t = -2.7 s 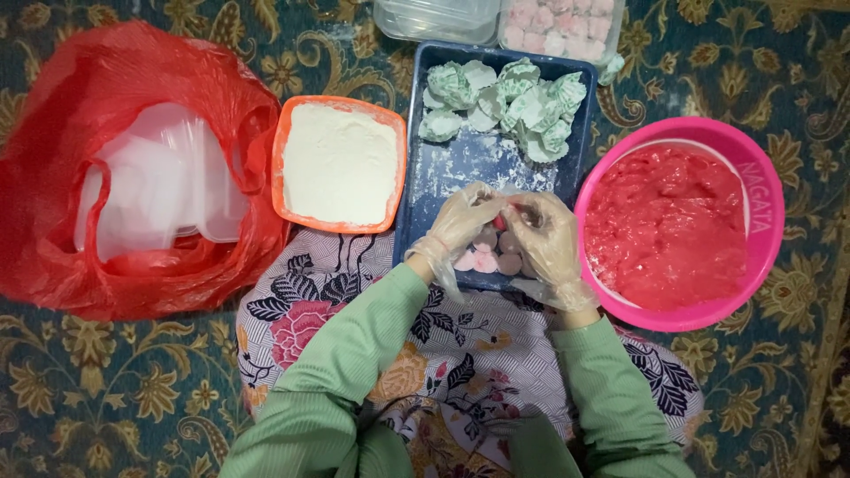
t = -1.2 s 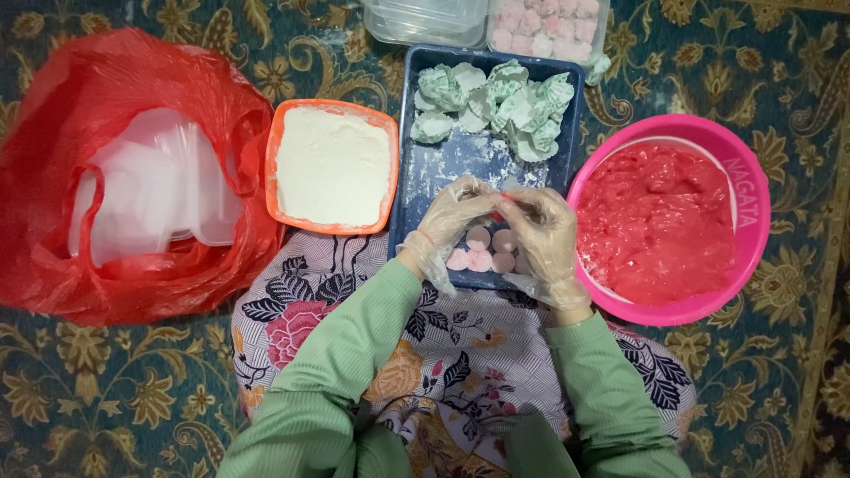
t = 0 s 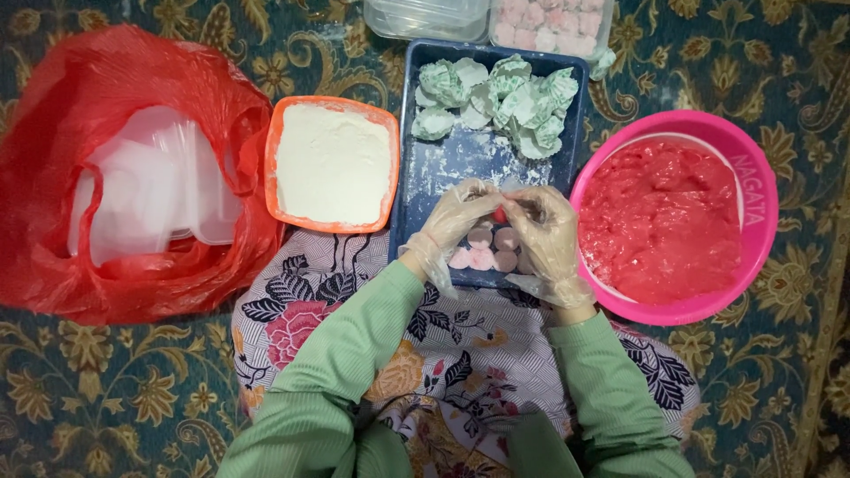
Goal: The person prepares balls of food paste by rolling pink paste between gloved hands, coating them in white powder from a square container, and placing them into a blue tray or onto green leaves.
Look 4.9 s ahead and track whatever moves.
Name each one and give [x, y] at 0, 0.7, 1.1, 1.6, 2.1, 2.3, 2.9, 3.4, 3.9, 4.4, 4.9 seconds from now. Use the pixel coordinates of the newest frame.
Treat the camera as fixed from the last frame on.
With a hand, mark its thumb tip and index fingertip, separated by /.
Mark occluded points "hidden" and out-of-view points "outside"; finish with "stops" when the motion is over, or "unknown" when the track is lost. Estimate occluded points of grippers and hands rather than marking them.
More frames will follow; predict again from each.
pink paste ball: [499, 212] [496, 219] [496, 221] [496, 221] [495, 222] [495, 221] [499, 213] [505, 206] [509, 203] [508, 208] [461, 178]
left hand: [504, 195]/[499, 193] [505, 210]/[501, 205] [504, 208]/[500, 203] [503, 207]/[502, 205] [502, 209]/[500, 206] [503, 208]/[500, 206] [508, 194]/[499, 192] [505, 189]/[495, 183] [514, 198]/[511, 187] [508, 196]/[510, 191] [469, 177]/[466, 163]
right hand: [499, 202]/[505, 195] [497, 206]/[501, 197] [498, 209]/[499, 199] [497, 209]/[496, 198] [498, 211]/[497, 199] [498, 211]/[496, 200] [506, 201]/[508, 196] [511, 196]/[516, 189] [512, 193]/[524, 186] [510, 200]/[519, 196] [551, 190]/[608, 157]

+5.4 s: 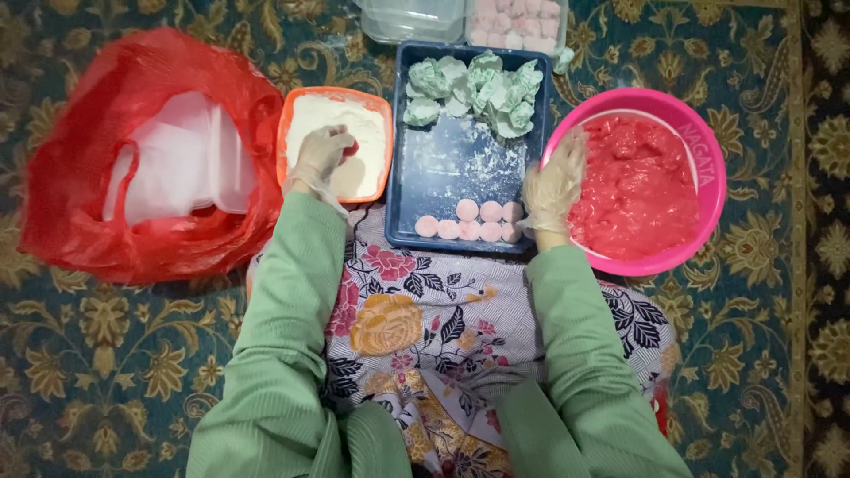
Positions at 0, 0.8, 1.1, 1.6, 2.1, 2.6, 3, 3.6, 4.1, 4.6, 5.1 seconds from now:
pink paste ball: [349, 145] [366, 160] [372, 170] [360, 160] [364, 156] [363, 155] [363, 155] [371, 144] [376, 153] [378, 151] [368, 158]
left hand: [353, 137]/[346, 126] [364, 177]/[367, 168] [370, 174]/[374, 164] [339, 151]/[335, 138] [366, 164]/[364, 165] [360, 190]/[360, 192] [351, 159]/[352, 149] [368, 155]/[367, 138] [372, 161]/[379, 153] [385, 161]/[382, 155] [370, 135]/[375, 140]
right hand: [538, 162]/[570, 127] [538, 157]/[557, 133] [541, 160]/[562, 136] [545, 159]/[566, 137] [545, 159]/[566, 135] [546, 159]/[567, 135] [543, 158]/[567, 135] [546, 158]/[564, 138] [544, 157]/[560, 142] [544, 156]/[564, 138] [546, 154]/[565, 137]

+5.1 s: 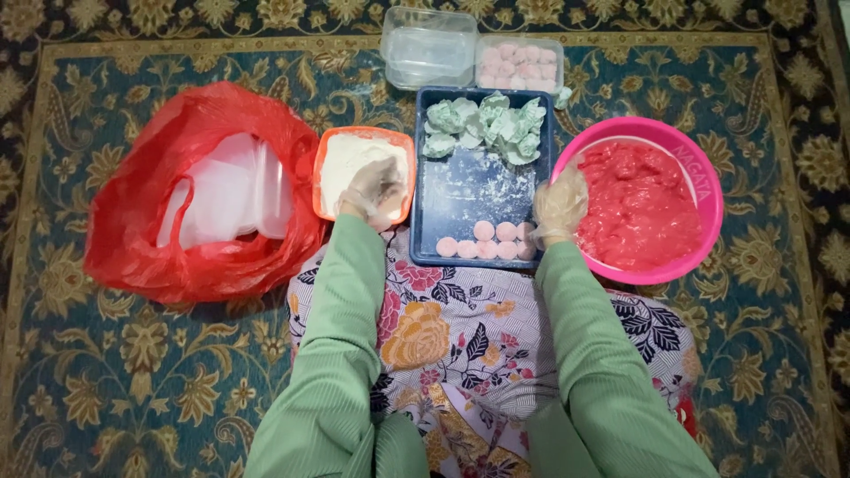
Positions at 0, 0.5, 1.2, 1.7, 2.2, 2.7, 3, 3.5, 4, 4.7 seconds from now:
pink paste ball: [389, 187] [383, 174] [376, 167] [377, 163] [389, 166] hidden hidden hidden hidden hidden
left hand: [391, 166]/[395, 171] [386, 151]/[382, 157] [365, 134]/[376, 151] [392, 144]/[385, 145] [395, 143]/[393, 154] [441, 149]/[443, 153] [477, 172]/[488, 176] [482, 186]/[481, 164] [469, 144]/[465, 120] [461, 141]/[461, 116]
right hand: [553, 179]/[569, 164] [555, 180]/[566, 165] [554, 179]/[566, 166] [553, 180]/[566, 166] [549, 180]/[569, 161] [542, 183]/[558, 157] [496, 183]/[504, 153] [469, 194]/[472, 165] [458, 207]/[458, 178] [459, 206]/[454, 176]

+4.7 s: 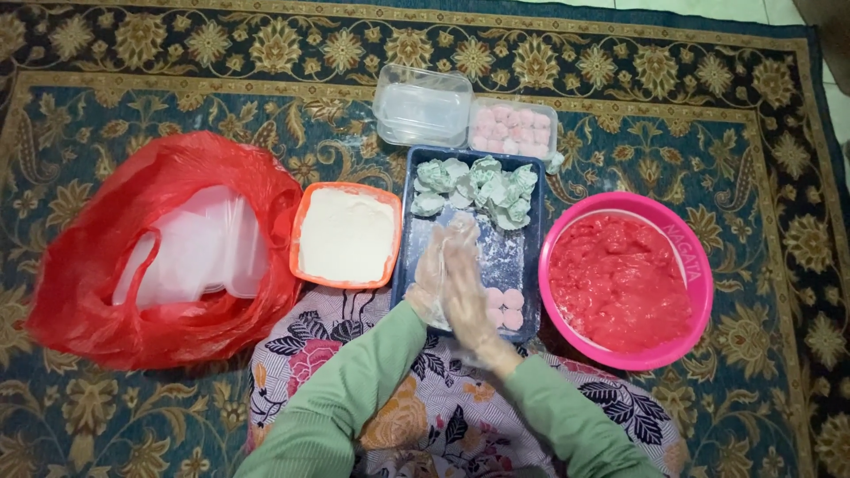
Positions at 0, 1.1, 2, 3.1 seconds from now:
left hand: [448, 221]/[449, 199] [458, 240]/[495, 227] [473, 248]/[474, 225] [468, 240]/[463, 221]
right hand: [442, 287]/[439, 254] [469, 260]/[473, 228] [462, 271]/[468, 234] [483, 248]/[496, 218]

